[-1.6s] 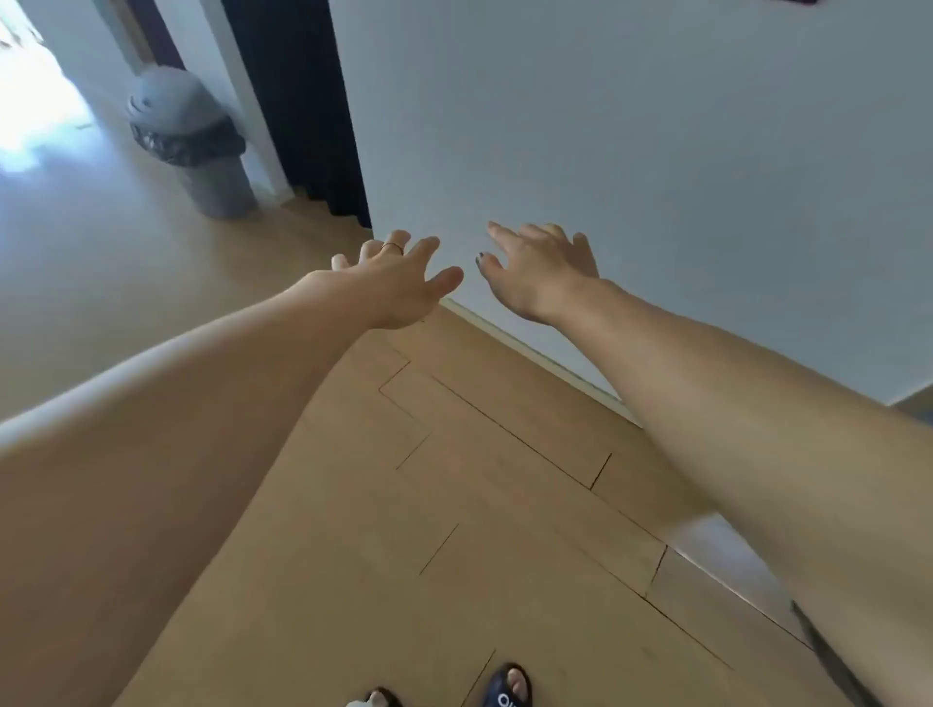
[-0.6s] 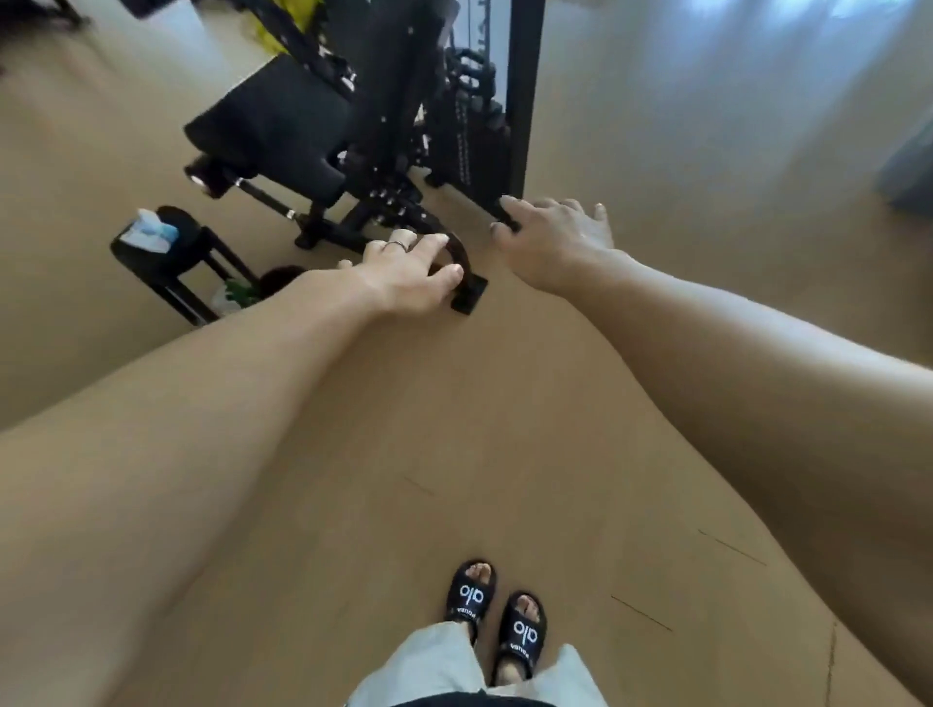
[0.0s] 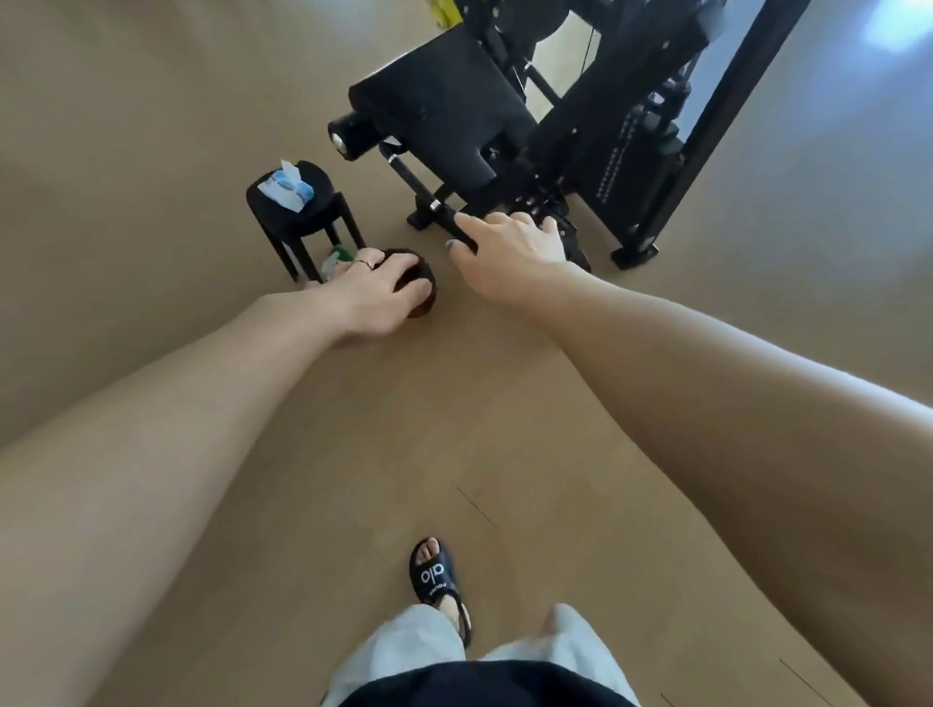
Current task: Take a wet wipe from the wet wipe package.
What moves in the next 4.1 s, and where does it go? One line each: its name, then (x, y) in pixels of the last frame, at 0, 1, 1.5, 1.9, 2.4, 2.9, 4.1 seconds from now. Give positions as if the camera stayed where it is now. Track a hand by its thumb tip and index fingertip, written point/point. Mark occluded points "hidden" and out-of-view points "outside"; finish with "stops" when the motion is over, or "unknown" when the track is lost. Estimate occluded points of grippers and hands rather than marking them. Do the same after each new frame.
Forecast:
blue and white wet wipe package: (286, 188) (286, 188) (286, 188) (287, 185) (312, 211) stops
left hand: (430, 278)/(413, 256) (213, 121)/(213, 121) (196, 121)/(203, 119) (245, 145)/(253, 140) (283, 184)/(286, 179) (297, 189)/(288, 186) (299, 187)/(288, 182)
right hand: (457, 239)/(461, 220) (233, 119)/(246, 124) (225, 129)/(241, 133) (264, 153)/(276, 152) (294, 183)/(299, 175) stops

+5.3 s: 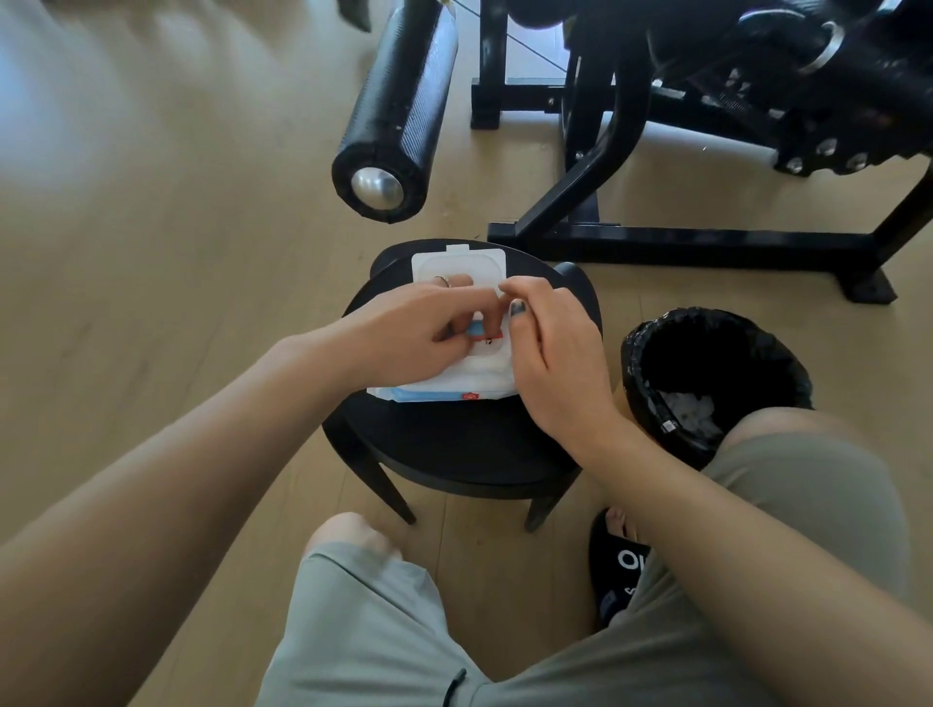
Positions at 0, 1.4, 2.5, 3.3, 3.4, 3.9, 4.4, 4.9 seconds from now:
left hand: (472, 334)/(494, 338) (487, 313)/(466, 343) (437, 296)/(427, 333) (471, 325)/(458, 328) (475, 321)/(457, 325) (466, 318)/(445, 320) (462, 331)/(450, 328) (432, 320)/(422, 325)
right hand: (522, 306)/(504, 287) (512, 309)/(501, 291) (476, 337)/(475, 323) stops

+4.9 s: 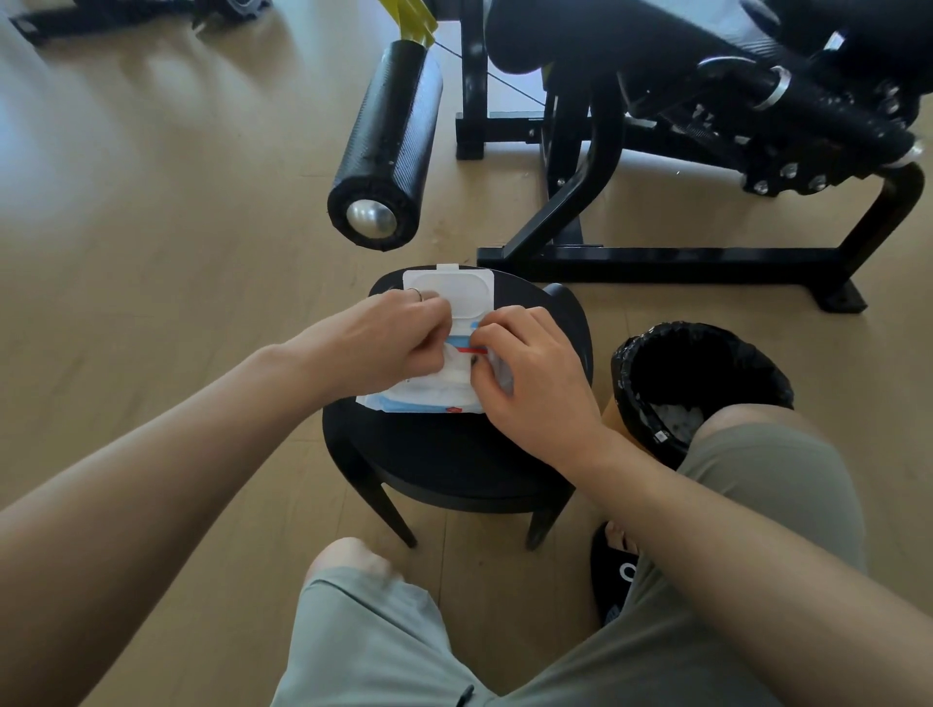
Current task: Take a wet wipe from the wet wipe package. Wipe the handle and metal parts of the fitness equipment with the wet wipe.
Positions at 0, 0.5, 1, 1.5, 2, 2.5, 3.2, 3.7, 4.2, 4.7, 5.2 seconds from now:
blue and white wet wipe package: (445, 369) (443, 370) (436, 362) (428, 358) (433, 359) (441, 361) (446, 357) (455, 361) (457, 369) stops
white wet wipe: hidden hidden (432, 303) (367, 247) (371, 369) (371, 378) (344, 410) (392, 393) (461, 10) hidden hidden
left hand: (431, 341)/(422, 346) (453, 348)/(444, 353) (405, 288)/(413, 300) (350, 208)/(377, 206) (382, 326)/(431, 323) (389, 326)/(432, 305) (385, 375)/(446, 358) (430, 365)/(454, 353) outside unknown
right hand: (472, 358)/(474, 343) (474, 358)/(474, 345) (475, 353)/(476, 347) (467, 362)/(470, 348) (475, 368)/(457, 327) (467, 372)/(475, 357) (463, 386)/(450, 366) (461, 358)/(450, 352) outside/(463, 10) unknown

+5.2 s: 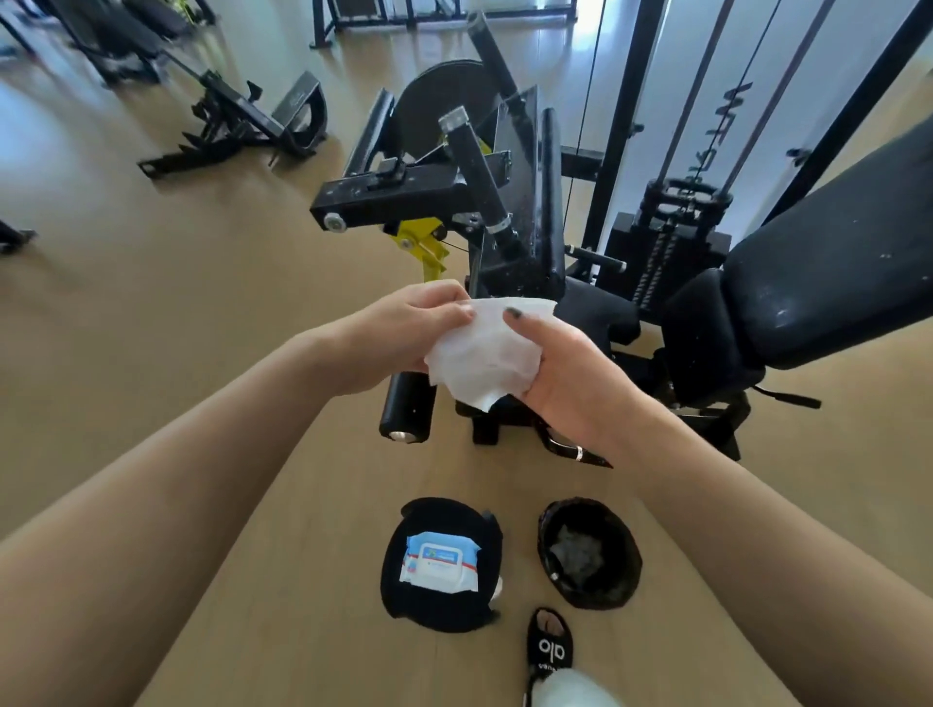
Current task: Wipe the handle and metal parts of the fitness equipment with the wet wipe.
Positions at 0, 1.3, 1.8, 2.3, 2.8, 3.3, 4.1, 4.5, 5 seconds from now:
white wet wipe: (487, 350) (444, 148) (473, 145) (490, 191) (471, 151) (468, 177) (451, 131) (467, 122) (468, 200)
left hand: (475, 310)/(475, 333) (438, 121)/(436, 130) (435, 78)/(448, 88) (516, 104)/(526, 140) (508, 100)/(531, 143) (520, 96)/(530, 141) (519, 61)/(526, 124) (525, 55)/(531, 111) (529, 60)/(532, 128)
right hand: (506, 316)/(485, 316) (459, 146)/(465, 126) (456, 146)/(467, 139) (483, 178)/(498, 174) (465, 143)/(462, 131) (463, 160)/(487, 150) (470, 103)/(505, 83) (464, 115)/(468, 124) (509, 169)/(485, 200)

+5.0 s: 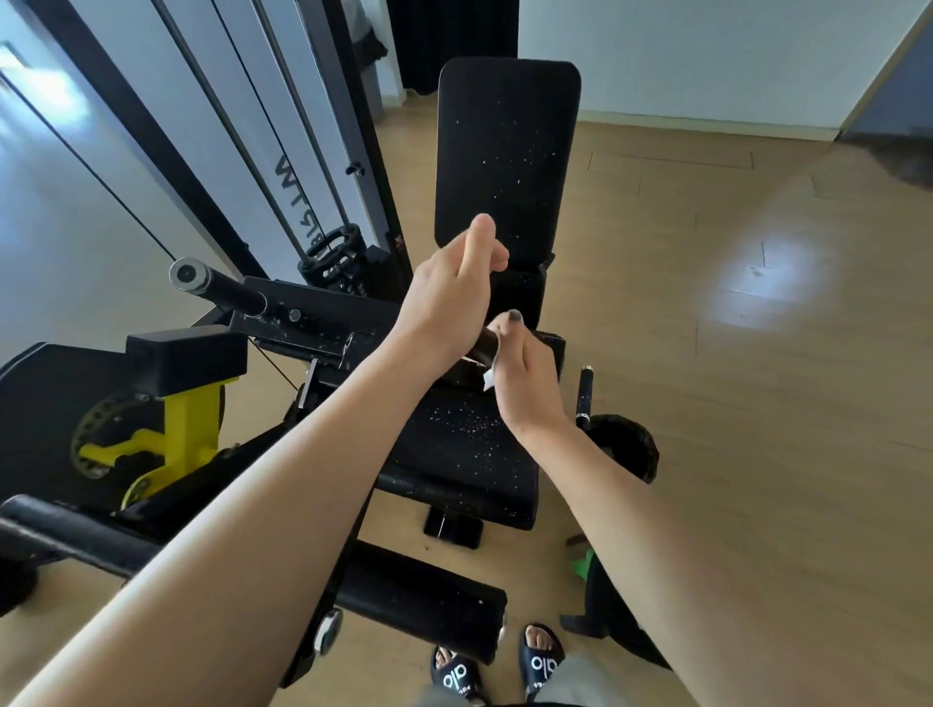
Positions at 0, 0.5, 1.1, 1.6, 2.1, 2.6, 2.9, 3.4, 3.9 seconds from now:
white wet wipe: (490, 376) (489, 377) (518, 360) (540, 338) (543, 338) (527, 338) (483, 327) (505, 336) (476, 330)
left hand: (474, 212)/(514, 257) (493, 244)/(504, 290) (500, 250)/(494, 304) (497, 257)/(490, 303) (493, 258)/(502, 303) (487, 260)/(499, 303) (479, 261)/(493, 299) (479, 261)/(497, 294) (439, 280)/(448, 273)
right hand: (510, 308)/(490, 360) (511, 310)/(476, 357) (529, 369)/(532, 319) (545, 346)/(568, 313) (561, 344)/(568, 327) (542, 325)/(550, 357) (488, 321)/(469, 317) (509, 334)/(491, 319) (484, 325)/(470, 321)

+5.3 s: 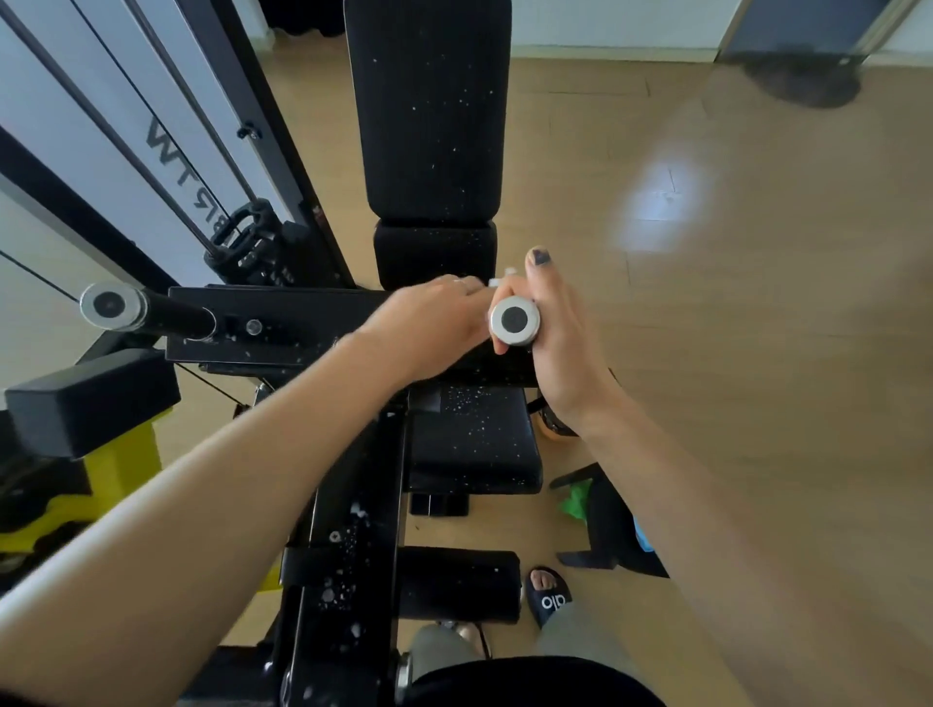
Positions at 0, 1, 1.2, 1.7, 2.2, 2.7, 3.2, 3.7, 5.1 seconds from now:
white wet wipe: (496, 283) (484, 337) (483, 336) (531, 358) (529, 364) (503, 359) (477, 366) (488, 373) (514, 391)
left hand: (472, 316)/(484, 299) (496, 382)/(500, 348) (505, 365)/(504, 349) (524, 363)/(526, 359) (528, 361)/(537, 355) (513, 362)/(516, 394) (467, 354)/(474, 362) (484, 362)/(489, 376) (480, 404)/(491, 386)
right hand: (536, 252)/(507, 342) (524, 258)/(528, 332) (524, 255)/(532, 334) (552, 253)/(509, 334) (559, 250)/(499, 327) (544, 258)/(504, 337) (532, 270)/(511, 346) stops

